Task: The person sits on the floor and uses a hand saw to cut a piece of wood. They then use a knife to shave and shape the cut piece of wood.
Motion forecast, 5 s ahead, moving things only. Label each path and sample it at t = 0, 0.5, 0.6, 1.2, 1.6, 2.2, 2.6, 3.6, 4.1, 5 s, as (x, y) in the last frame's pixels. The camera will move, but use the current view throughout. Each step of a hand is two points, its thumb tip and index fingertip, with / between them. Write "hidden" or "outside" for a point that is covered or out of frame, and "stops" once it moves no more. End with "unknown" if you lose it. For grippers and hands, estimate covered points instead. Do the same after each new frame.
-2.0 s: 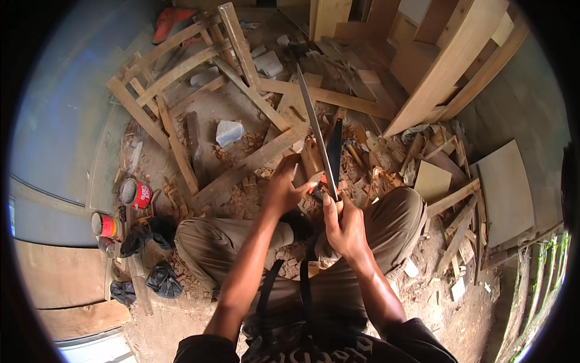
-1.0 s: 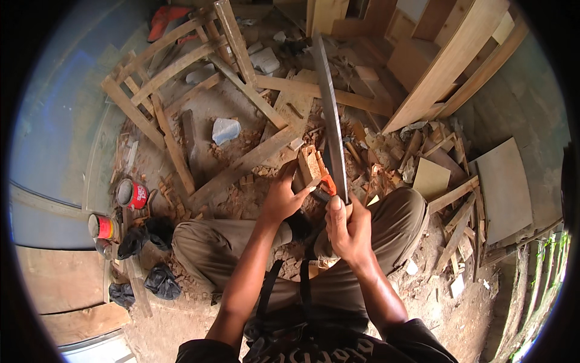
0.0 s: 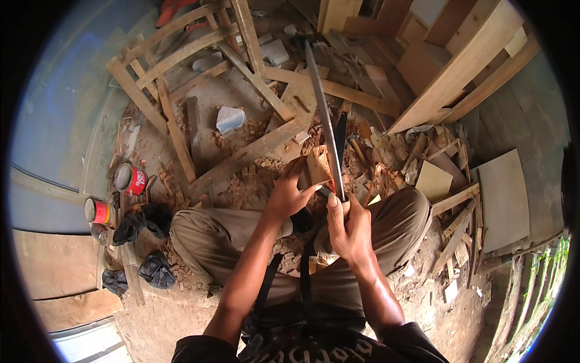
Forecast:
long machete knife: (327, 132) (324, 134) (325, 133) (323, 130) (320, 133) (335, 137) (334, 141) (313, 148) (306, 148) (301, 135)
short notched wood block: (318, 166) (317, 167) (317, 166) (315, 165) (312, 162) (327, 168) (328, 170) (328, 170) (328, 170) (296, 166)
left hand: (316, 184)/(307, 155) (314, 185)/(306, 155) (314, 185)/(306, 155) (316, 184)/(307, 152) (311, 175)/(301, 146) (316, 179)/(307, 154) (314, 142)/(308, 142) (364, 56)/(367, 24) (354, 56)/(358, 15) (287, 162)/(279, 152)
right hand: (329, 197)/(334, 202) (328, 196)/(334, 204) (329, 196)/(334, 205) (332, 195)/(336, 199) (325, 188)/(332, 195) (340, 195)/(339, 215) (335, 197)/(336, 215) (323, 198)/(333, 209) (320, 197)/(333, 211) (307, 195)/(309, 207)

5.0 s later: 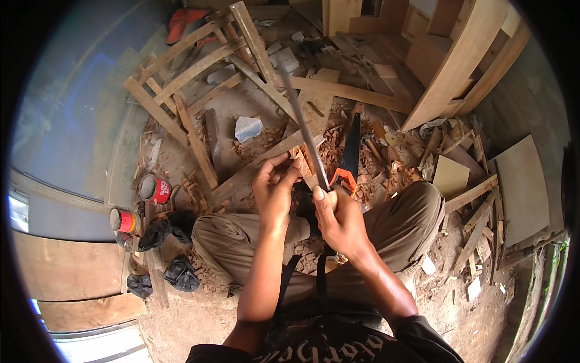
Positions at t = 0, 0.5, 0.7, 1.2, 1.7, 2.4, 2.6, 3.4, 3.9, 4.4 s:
long machete knife: (307, 138) (310, 144) (340, 117) (354, 117) (360, 122) (351, 133) (303, 155) (307, 160) (316, 173) (362, 145)
left hand: (298, 163)/(290, 155) (297, 163)/(291, 155) (298, 162)/(291, 156) (295, 163)/(290, 155) (295, 165)/(291, 156) (291, 165)/(285, 157) (295, 164)/(290, 156) (294, 169)/(290, 161) (288, 168)/(283, 161) (284, 172)/(275, 160)
right hand: (316, 192)/(320, 204) (324, 191)/(324, 211) (328, 196)/(332, 208) (333, 200)/(334, 204) (332, 201)/(337, 207) (327, 209)/(334, 217) (314, 211)/(324, 221) (320, 211)/(327, 228) (321, 212)/(330, 223) (354, 191)/(342, 209)

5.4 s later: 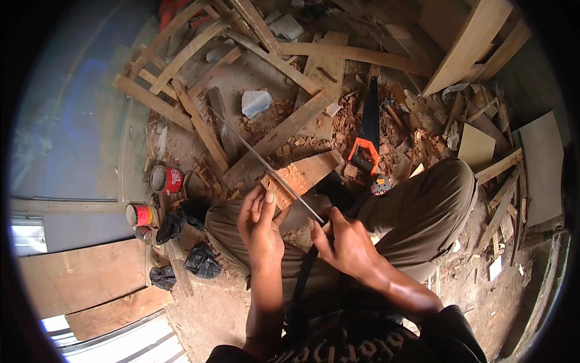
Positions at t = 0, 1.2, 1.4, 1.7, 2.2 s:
long machete knife: (275, 174) (277, 172) (246, 172) (269, 175) (283, 174)

